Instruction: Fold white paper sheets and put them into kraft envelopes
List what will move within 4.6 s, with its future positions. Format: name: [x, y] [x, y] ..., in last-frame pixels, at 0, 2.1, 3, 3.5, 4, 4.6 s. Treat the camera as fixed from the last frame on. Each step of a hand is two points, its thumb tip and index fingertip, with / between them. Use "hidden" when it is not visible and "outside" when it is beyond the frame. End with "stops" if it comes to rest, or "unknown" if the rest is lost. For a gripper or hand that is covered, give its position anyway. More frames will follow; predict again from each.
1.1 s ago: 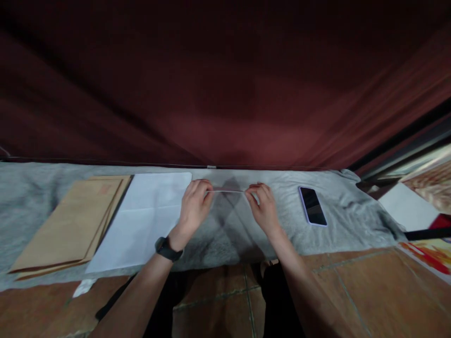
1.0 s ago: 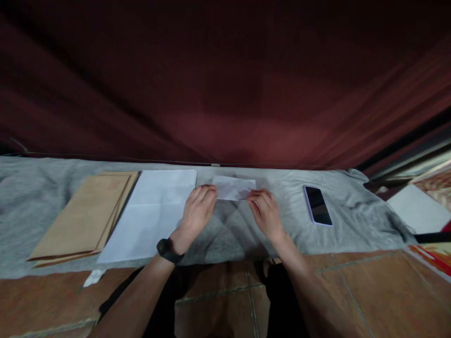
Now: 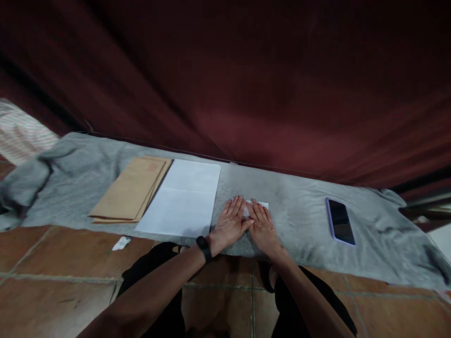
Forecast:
small kraft envelope: hidden [240, 181] [263, 176] [264, 194] [264, 212] [232, 186]
left hand: [251, 221]/[245, 203] [235, 194]/[226, 196] [251, 208]/[243, 209] unknown
right hand: [251, 221]/[247, 206] [266, 197]/[257, 195] [278, 190]/[274, 190] unknown

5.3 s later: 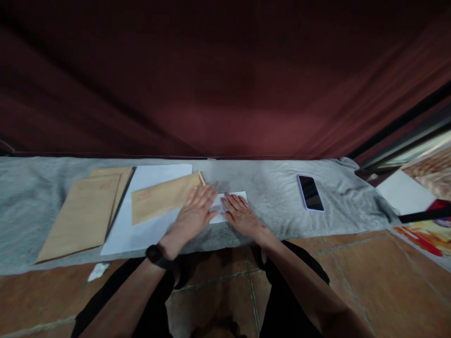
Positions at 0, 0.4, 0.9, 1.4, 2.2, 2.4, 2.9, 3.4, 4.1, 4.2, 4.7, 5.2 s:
left hand: [213, 211]/[216, 193] [231, 228]/[227, 203] [229, 223]/[230, 205] [224, 220]/[225, 203] [231, 223]/[232, 205] [229, 222]/[229, 203] [230, 220]/[228, 203] [226, 219]/[221, 200] [227, 220]/[228, 205] [226, 219]/[228, 205] [228, 214]/[226, 198] [225, 215]/[219, 196]
right hand: [225, 215]/[222, 201] [232, 212]/[229, 198] [241, 205]/[241, 191] [234, 210]/[234, 194] [236, 206]/[237, 192] [237, 206]/[239, 191] [236, 204]/[234, 191] [235, 208]/[237, 193] [236, 206]/[236, 193] [237, 205]/[237, 192] [231, 212]/[227, 197] [238, 209]/[240, 193]

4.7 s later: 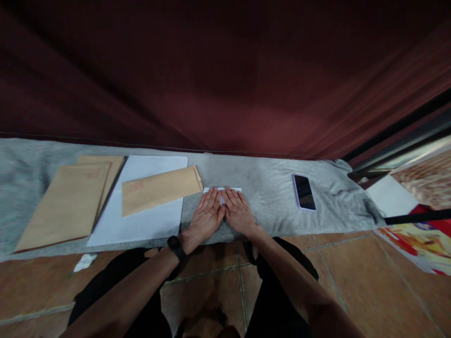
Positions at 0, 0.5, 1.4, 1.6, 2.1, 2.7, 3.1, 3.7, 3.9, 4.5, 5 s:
right hand: [225, 208]/[222, 193] [232, 205]/[235, 190] [237, 204]/[240, 190] [241, 201]/[243, 187] [287, 184]/[302, 177] [293, 189]/[309, 190] [294, 188]/[309, 189] unknown

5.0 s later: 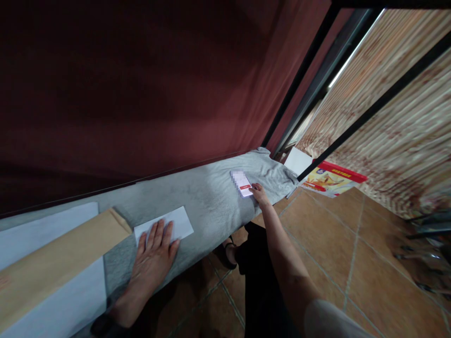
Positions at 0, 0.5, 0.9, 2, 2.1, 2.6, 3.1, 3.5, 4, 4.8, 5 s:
left hand: [176, 242]/[170, 224] [176, 243]/[171, 225] [177, 244]/[171, 225] [176, 245]/[172, 224] [177, 245]/[172, 224] [177, 244]/[171, 226] [173, 245]/[166, 226] [172, 250]/[163, 231] [173, 253]/[159, 234] [164, 244]/[159, 228] [167, 237]/[161, 221]
right hand: [249, 189]/[249, 185] [237, 186]/[247, 180] [235, 186]/[247, 180] [235, 185]/[246, 179] [235, 185]/[246, 179] [240, 181]/[252, 173] [170, 234]/[165, 217] [174, 238]/[169, 221] [171, 234]/[169, 217] [176, 227]/[174, 211] [173, 231]/[167, 217]

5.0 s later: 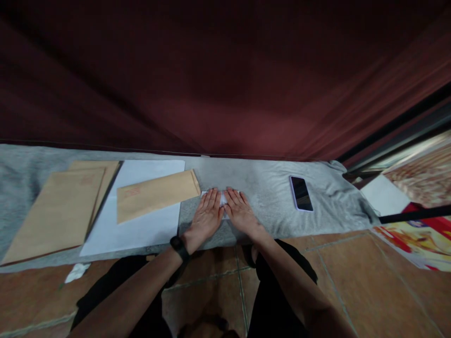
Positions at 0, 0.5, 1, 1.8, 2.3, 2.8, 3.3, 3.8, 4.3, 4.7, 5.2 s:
folded white paper sheet: [222, 204] [222, 205] [219, 206] [220, 206] [220, 206] [221, 208] [234, 200] [232, 199] [232, 204] stops
small kraft envelope: [159, 194] [159, 194] [158, 192] [165, 194] [165, 196] [165, 196] [167, 196] [173, 197] [172, 198] [173, 199] [176, 202]
left hand: [221, 209]/[220, 193] [212, 207]/[209, 185] [184, 204]/[174, 175] [187, 207]/[183, 174] [184, 210]/[183, 177] [183, 211]/[184, 178] [185, 213]/[187, 178] [189, 216]/[195, 181] [189, 218]/[194, 183] [189, 220]/[196, 185] [192, 221]/[200, 187]
right hand: [226, 207]/[224, 193] [230, 203]/[231, 188] [217, 212]/[216, 197] [225, 202]/[224, 189] [220, 205]/[218, 192] [223, 205]/[225, 195] [239, 193]/[239, 191] [238, 192]/[236, 188] [237, 197]/[232, 192] [236, 193]/[230, 188] [235, 195]/[230, 191]

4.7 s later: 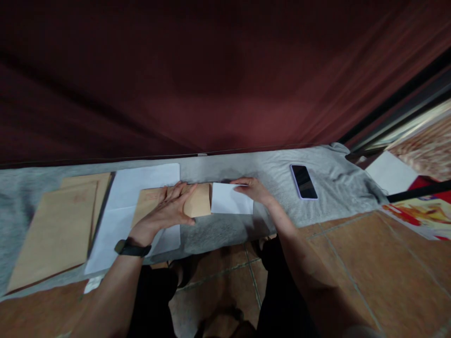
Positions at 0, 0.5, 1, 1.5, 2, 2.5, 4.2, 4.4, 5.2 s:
folded white paper sheet: [233, 198] [234, 201] [231, 202] [230, 200] [229, 199] [229, 195] [227, 185] hidden hidden
small kraft envelope: [172, 204] [175, 206] [177, 204] [181, 202] [186, 201] [192, 200] [195, 195] [195, 195] [215, 172]
left hand: [192, 222]/[194, 187] [195, 224]/[198, 188] [197, 223]/[199, 187] [201, 221]/[203, 185] [205, 220]/[208, 185] [210, 217]/[212, 182] [212, 211]/[212, 180] [212, 211]/[213, 180] [220, 189]/[215, 185]
right hand: [236, 189]/[229, 186] [235, 192]/[229, 189] [236, 183]/[235, 178] [245, 191]/[245, 187] [235, 194]/[236, 193] [229, 192]/[230, 193] [226, 194]/[229, 182] unknown

